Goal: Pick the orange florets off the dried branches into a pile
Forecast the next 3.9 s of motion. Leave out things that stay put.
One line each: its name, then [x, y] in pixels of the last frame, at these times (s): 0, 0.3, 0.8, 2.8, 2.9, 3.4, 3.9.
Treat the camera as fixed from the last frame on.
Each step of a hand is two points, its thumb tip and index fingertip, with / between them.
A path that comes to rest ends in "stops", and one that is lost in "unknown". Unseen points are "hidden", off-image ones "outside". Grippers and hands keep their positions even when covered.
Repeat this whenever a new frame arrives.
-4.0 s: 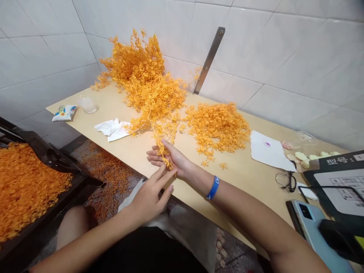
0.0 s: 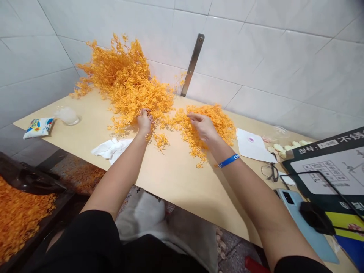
small orange floret sprig: [185, 121] [201, 124] hidden hidden hidden hidden hidden
small orange floret sprig: hidden hidden [153, 134] [184, 167] [188, 163] [163, 166] [188, 176]
right hand: [191, 122]/[186, 116] [208, 117]/[199, 115] [146, 124]/[150, 131] [179, 172]/[178, 165] [183, 167]/[180, 159] [165, 166]/[155, 164] [183, 173]/[176, 170]

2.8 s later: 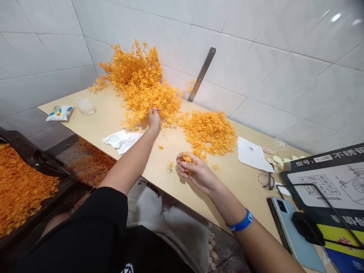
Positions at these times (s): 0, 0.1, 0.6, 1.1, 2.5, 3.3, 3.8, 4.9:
small orange floret sprig: [187, 160] [191, 157] [166, 160] [189, 170] [229, 156] [227, 158] [221, 158] [223, 155]
right hand: [182, 163]/[181, 158] [186, 160]/[184, 153] [169, 160]/[160, 156] [185, 166]/[179, 163] [230, 152]/[225, 152] [221, 155]/[218, 160] [221, 160]/[218, 172] [230, 152]/[221, 150]

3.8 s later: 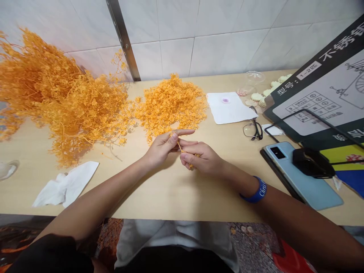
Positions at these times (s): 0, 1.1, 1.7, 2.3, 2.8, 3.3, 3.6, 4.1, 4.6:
small orange floret sprig: [182, 150] [186, 141] [180, 138] [178, 138] [182, 140] [178, 133] [166, 127] [170, 129] [170, 133]
left hand: [179, 131]/[194, 133] [160, 124]/[168, 120] [190, 152]/[182, 117] [182, 137]/[190, 130] [165, 118]/[175, 119] [165, 119]/[180, 119] [164, 122]/[175, 121] [174, 132]/[181, 127] unknown
right hand: [180, 155]/[187, 168] [190, 135]/[182, 135] [185, 140]/[186, 134] [181, 143]/[178, 148] [189, 139]/[187, 154] [190, 134]/[182, 135] [188, 137]/[187, 136] [167, 193]/[162, 196] unknown

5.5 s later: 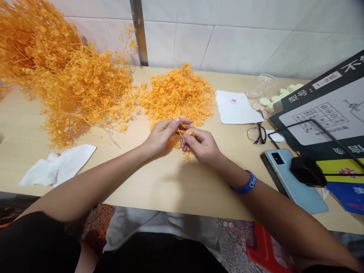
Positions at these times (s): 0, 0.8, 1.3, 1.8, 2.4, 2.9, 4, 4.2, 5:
small orange floret sprig: [180, 133] [185, 136] [192, 130] [183, 133] [193, 129] [192, 137] [187, 133] [189, 129] [191, 130]
left hand: [184, 118]/[194, 125] [173, 107]/[175, 108] [176, 111]/[182, 105] [184, 117]/[190, 124] [177, 113]/[178, 110] [194, 135]/[201, 127] [191, 122]/[196, 130] [194, 126]/[199, 126] [180, 113]/[184, 109]
right hand: [184, 134]/[185, 146] [185, 140]/[186, 151] [190, 129]/[188, 132] [184, 139]/[181, 145] [192, 131]/[192, 143] [179, 140]/[189, 147] [178, 141]/[180, 133] [183, 135]/[184, 142] [192, 131]/[187, 139]

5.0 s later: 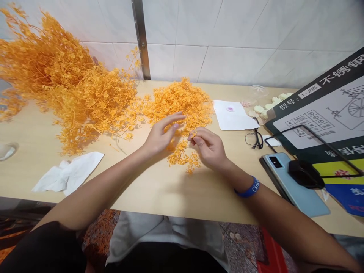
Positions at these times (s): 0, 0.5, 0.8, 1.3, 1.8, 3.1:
left hand: [182, 122]/[185, 118] [187, 131]/[191, 130] [182, 131]/[185, 130] [175, 131]/[182, 127] [174, 127]/[181, 122] [174, 115]/[177, 117]
right hand: [193, 138]/[188, 145] [191, 134]/[187, 137] [203, 126]/[195, 115] [176, 164]/[172, 153] [192, 135]/[185, 119] [188, 134]/[188, 143]

